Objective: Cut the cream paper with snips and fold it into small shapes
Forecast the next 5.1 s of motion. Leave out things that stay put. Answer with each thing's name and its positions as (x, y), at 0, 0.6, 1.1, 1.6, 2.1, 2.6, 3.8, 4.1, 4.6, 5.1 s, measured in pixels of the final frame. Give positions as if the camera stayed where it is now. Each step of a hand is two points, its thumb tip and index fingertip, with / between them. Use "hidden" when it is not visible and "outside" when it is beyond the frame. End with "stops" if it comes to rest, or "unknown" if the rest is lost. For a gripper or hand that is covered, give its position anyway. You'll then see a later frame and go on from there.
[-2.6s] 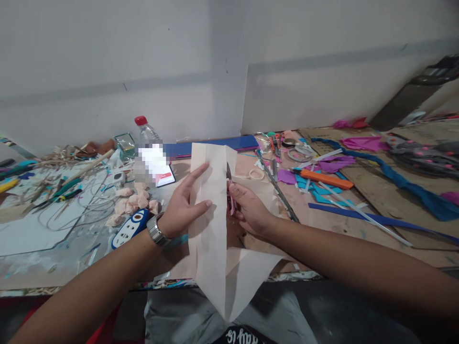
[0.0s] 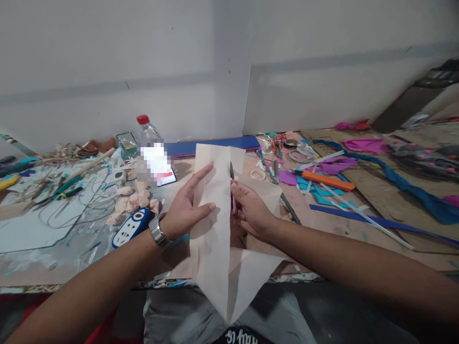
pink-handled snips: (233, 187) (233, 188) (236, 182) (235, 182) (236, 181) (238, 179) stops
cream paper strip: (270, 198) (273, 198) (275, 198) (276, 198) (276, 197) (278, 198) (280, 196) stops
right hand: (230, 183)/(225, 191) (229, 184)/(226, 193) (233, 179)/(230, 190) (231, 179)/(228, 188) (231, 180)/(228, 188) (235, 176)/(234, 189) (237, 174)/(235, 185) (238, 174)/(235, 186) (237, 174)/(234, 185) (239, 171)/(235, 189)

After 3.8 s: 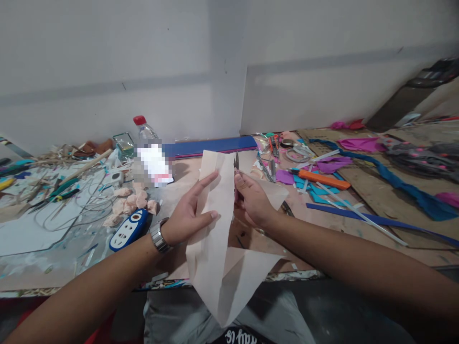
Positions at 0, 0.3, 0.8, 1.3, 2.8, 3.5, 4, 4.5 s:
pink-handled snips: (237, 175) (237, 175) (235, 176) (234, 176) (235, 176) (236, 176) (230, 183) (219, 204)
left hand: (222, 214)/(219, 173) (221, 215)/(220, 174) (218, 208)/(216, 171) (216, 205)/(216, 171) (217, 206)/(216, 172) (217, 205)/(217, 171) (209, 197)/(197, 161) (207, 194)/(200, 161)
right hand: (234, 174)/(232, 185) (234, 174)/(232, 185) (234, 173)/(231, 185) (235, 171)/(232, 188) (235, 171)/(233, 187) (235, 171)/(233, 186) (229, 177)/(221, 186) (215, 205)/(216, 211)

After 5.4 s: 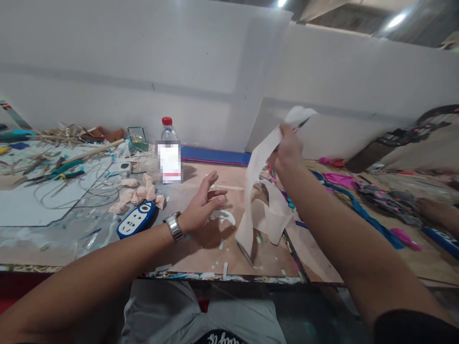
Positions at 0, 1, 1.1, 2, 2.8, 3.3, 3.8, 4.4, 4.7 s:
pink-handled snips: hidden (253, 163) (257, 172) (257, 186) stops
cream paper strip: (275, 215) (275, 215) (275, 215) (311, 237) (277, 207) (241, 194) (294, 253) hidden hidden
left hand: (225, 196)/(219, 171) (231, 224)/(238, 214) (233, 225)/(239, 216) (233, 226)/(240, 217) (237, 224)/(238, 196) (234, 242)/(245, 214) unknown

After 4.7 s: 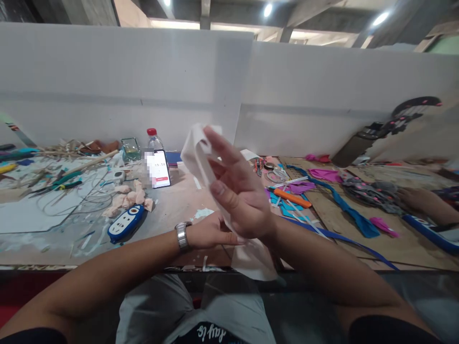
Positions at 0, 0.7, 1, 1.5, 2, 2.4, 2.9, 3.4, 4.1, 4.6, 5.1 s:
cream paper strip: (222, 205) (186, 195) (154, 207) (169, 207) (157, 205) (155, 202) (158, 200) (158, 195) (149, 200) stops
left hand: (246, 241)/(251, 230) (138, 210)/(138, 213) (110, 197)/(103, 205) (130, 188)/(126, 187) (213, 222)/(213, 204) (217, 233)/(214, 218) (213, 227)/(211, 218) (219, 231)/(213, 217) (208, 222)/(210, 218) (210, 224)/(211, 219) unknown
right hand: (211, 181)/(204, 133) (262, 169)/(255, 165) (231, 205)/(227, 206) (226, 226)/(221, 223) (224, 222)/(219, 219) (222, 203)/(220, 206) (222, 205)/(220, 209) (215, 193)/(214, 195) (218, 205)/(215, 200) (218, 204)/(217, 204) (221, 202)/(219, 197)

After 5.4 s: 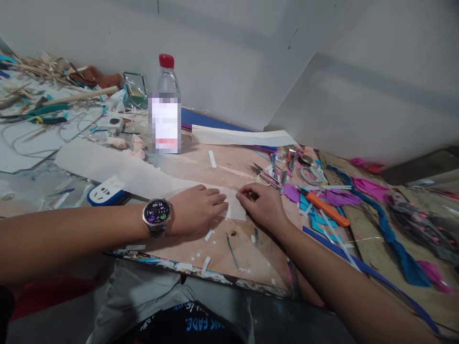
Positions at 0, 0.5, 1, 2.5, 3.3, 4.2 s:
left hand: (220, 219)/(227, 210) (226, 228)/(231, 209) (228, 231)/(235, 206) (227, 232)/(237, 207) (227, 236)/(232, 209) (227, 237)/(233, 211)

